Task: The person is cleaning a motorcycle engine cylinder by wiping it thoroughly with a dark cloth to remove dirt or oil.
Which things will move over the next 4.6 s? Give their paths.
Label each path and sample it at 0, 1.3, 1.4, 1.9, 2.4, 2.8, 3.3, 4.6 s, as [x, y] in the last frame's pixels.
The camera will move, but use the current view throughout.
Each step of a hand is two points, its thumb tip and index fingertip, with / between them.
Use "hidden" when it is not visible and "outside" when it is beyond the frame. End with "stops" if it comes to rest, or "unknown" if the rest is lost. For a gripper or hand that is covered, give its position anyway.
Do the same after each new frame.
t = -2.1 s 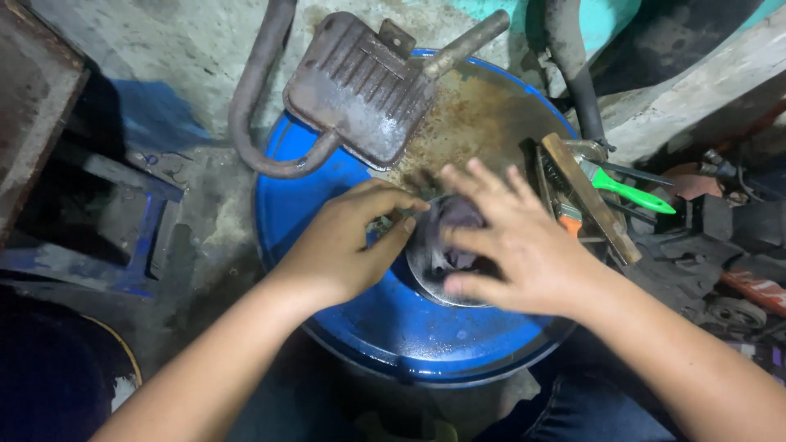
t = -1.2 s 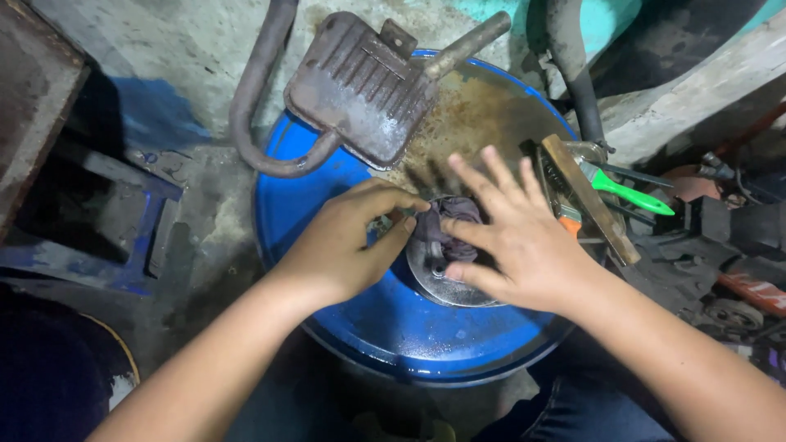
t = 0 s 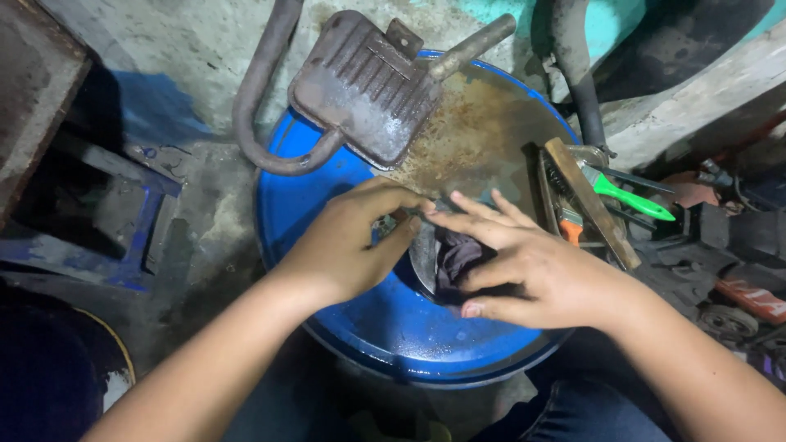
dark purple cloth rag: [459, 255] [459, 228] [454, 227] [464, 265] [469, 264] [493, 238] [483, 231] [478, 233]
left hand: [417, 221]/[430, 208] [421, 220]/[435, 209] [424, 221]/[435, 211] [419, 223]/[435, 209] [428, 232]/[443, 215] [440, 236]/[447, 217] [438, 235]/[447, 216] [432, 229]/[444, 216]
right hand: [465, 316]/[466, 308] [483, 245]/[468, 206] [477, 245]/[459, 210] [492, 314]/[468, 271] [504, 299]/[508, 289] [540, 219]/[530, 198] [541, 224]/[544, 215] [502, 279]/[489, 275]

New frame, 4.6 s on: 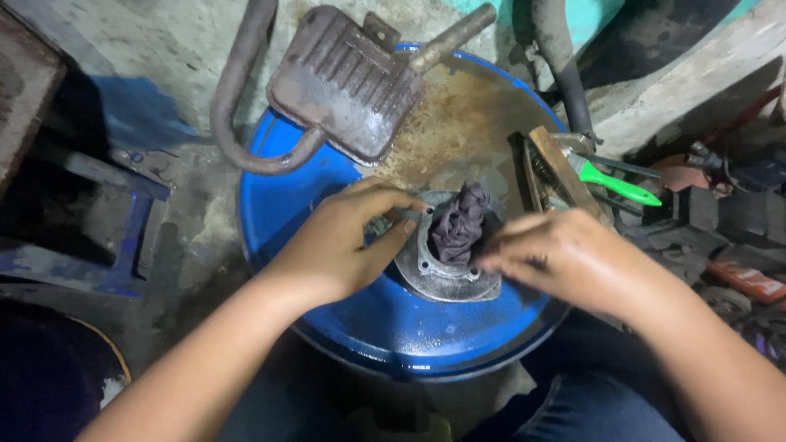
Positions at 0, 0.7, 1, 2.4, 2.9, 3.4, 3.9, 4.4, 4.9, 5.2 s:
dark purple cloth rag: [462, 226] [462, 227] [465, 227] [468, 240] [459, 233] [448, 223] [457, 212] [477, 207] [501, 200] [549, 171]
left hand: [412, 224]/[426, 210] [411, 230]/[426, 212] [414, 229]/[428, 212] [419, 232]/[433, 215] [460, 257]/[453, 213] [450, 226]/[428, 207] [441, 193]/[437, 171] [446, 203]/[467, 171] [464, 204]/[460, 145] [473, 245]/[459, 208]
right hand: [487, 272]/[474, 268] [486, 290]/[473, 288] [490, 275]/[478, 272] [473, 237]/[471, 208] [471, 227]/[461, 214] [469, 249]/[477, 237] [495, 211]/[499, 201] [510, 199]/[520, 183] [529, 188]/[549, 180] [602, 170]/[622, 167]

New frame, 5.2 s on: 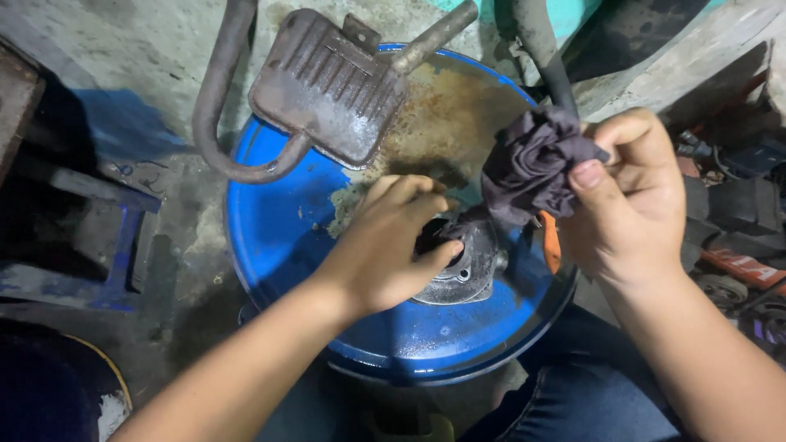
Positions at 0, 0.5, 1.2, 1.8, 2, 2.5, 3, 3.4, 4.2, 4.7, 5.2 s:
dark purple cloth rag: [531, 169] [574, 154] [530, 179] [514, 185] [513, 184] [496, 194] [495, 194] [475, 203] [444, 220] [442, 216] [447, 227]
left hand: [460, 246]/[445, 209] [444, 228]/[437, 220] [405, 200]/[435, 174] [442, 263]/[468, 234] [460, 267]/[456, 251] [462, 281]/[451, 268] [442, 257]/[434, 247] [446, 283]/[427, 261] [440, 215]/[432, 163] [437, 212]/[445, 166] [435, 194]/[450, 177]
right hand: [582, 166]/[603, 163] [635, 158]/[658, 131] [570, 186]/[593, 137] [540, 180]/[568, 151] [540, 178]/[565, 150] [515, 201]/[533, 169] [515, 194]/[532, 164] [494, 208]/[501, 174] [484, 242]/[478, 199] [465, 231]/[471, 221] [488, 203]/[480, 186]

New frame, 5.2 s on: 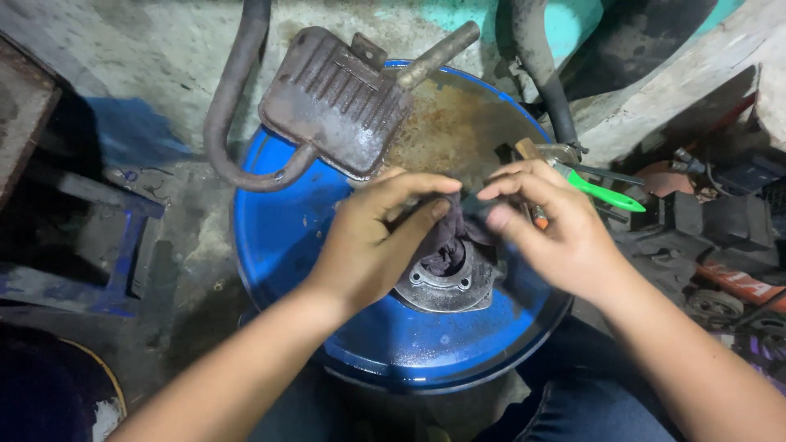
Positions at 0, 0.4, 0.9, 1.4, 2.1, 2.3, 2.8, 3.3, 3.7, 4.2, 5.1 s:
dark purple cloth rag: [452, 236] [458, 228] [458, 210] [484, 219] [443, 235] [421, 260] [421, 228] [424, 242] [411, 233] [416, 286] [424, 270]
left hand: [441, 204]/[456, 188] [451, 228]/[467, 190] [423, 191]/[436, 166] [429, 192]/[438, 182] [396, 209]/[404, 188] [389, 225]/[405, 215] [385, 227]/[403, 211] [392, 224]/[407, 209] [391, 221]/[406, 214] [383, 238]/[396, 214] [385, 235]/[398, 210]
right hand: [491, 214]/[484, 198] [491, 212]/[491, 208] [511, 215]/[509, 168] [565, 186]/[567, 206] [441, 247]/[427, 214] [421, 294]/[401, 274] [424, 258]/[414, 224] [420, 277]/[410, 270] [417, 250]/[411, 245] [422, 304]/[431, 304] [442, 332]/[429, 307]

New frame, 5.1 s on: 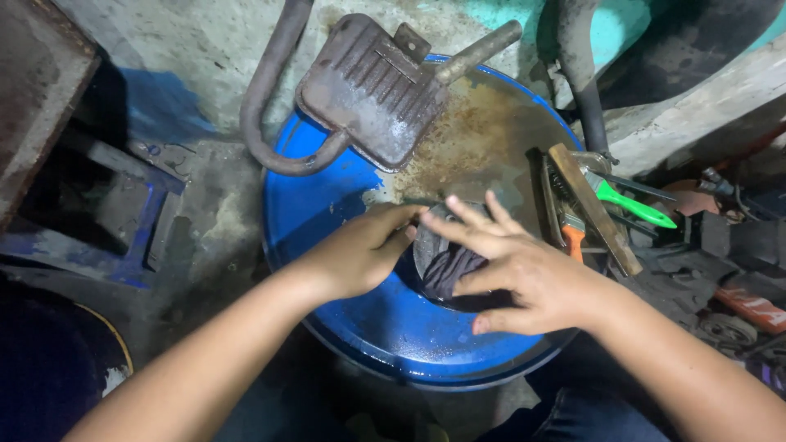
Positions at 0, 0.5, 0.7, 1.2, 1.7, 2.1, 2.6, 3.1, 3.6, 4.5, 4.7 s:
dark purple cloth rag: [454, 268] [461, 238] [466, 238] [444, 253] [472, 222] [470, 222] [444, 248] [455, 238] [474, 230] [467, 239] [467, 237]
right hand: [471, 330]/[454, 304] [449, 300]/[448, 247] [456, 294]/[453, 249] [450, 311]/[439, 280] [455, 267]/[468, 233] [452, 268]/[466, 228] [449, 321]/[436, 266] [445, 311]/[442, 256] [455, 271]/[458, 213] [459, 284]/[456, 241] [451, 278]/[457, 224]

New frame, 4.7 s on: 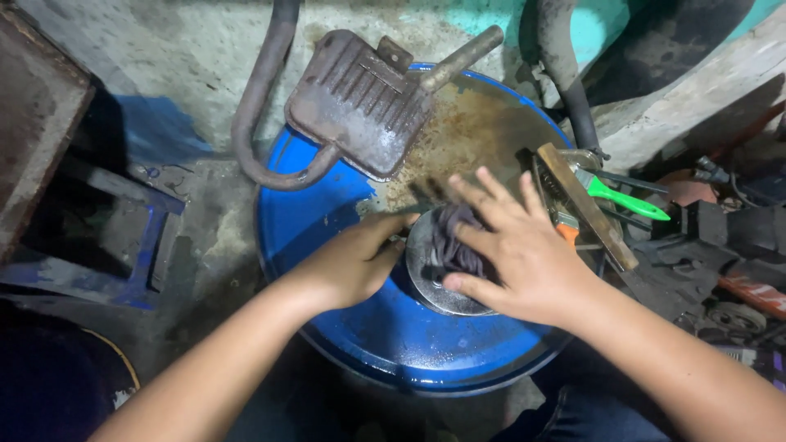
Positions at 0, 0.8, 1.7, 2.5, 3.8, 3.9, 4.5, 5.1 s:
dark purple cloth rag: [458, 242] [461, 235] [447, 253] [480, 239] [487, 248] [486, 246] [488, 247] [481, 249]
left hand: [405, 244]/[425, 214] [410, 241]/[433, 217] [405, 236]/[426, 218] [400, 236]/[419, 213] [403, 225]/[425, 203] [400, 224]/[423, 204] [404, 224]/[427, 203] [414, 218]/[428, 202]
right hand: [445, 284]/[448, 229] [450, 267]/[462, 217] [448, 297]/[443, 270] [509, 298]/[505, 246] [533, 296]/[507, 254] [531, 342]/[499, 289] [548, 313]/[513, 273] [498, 286]/[504, 262]

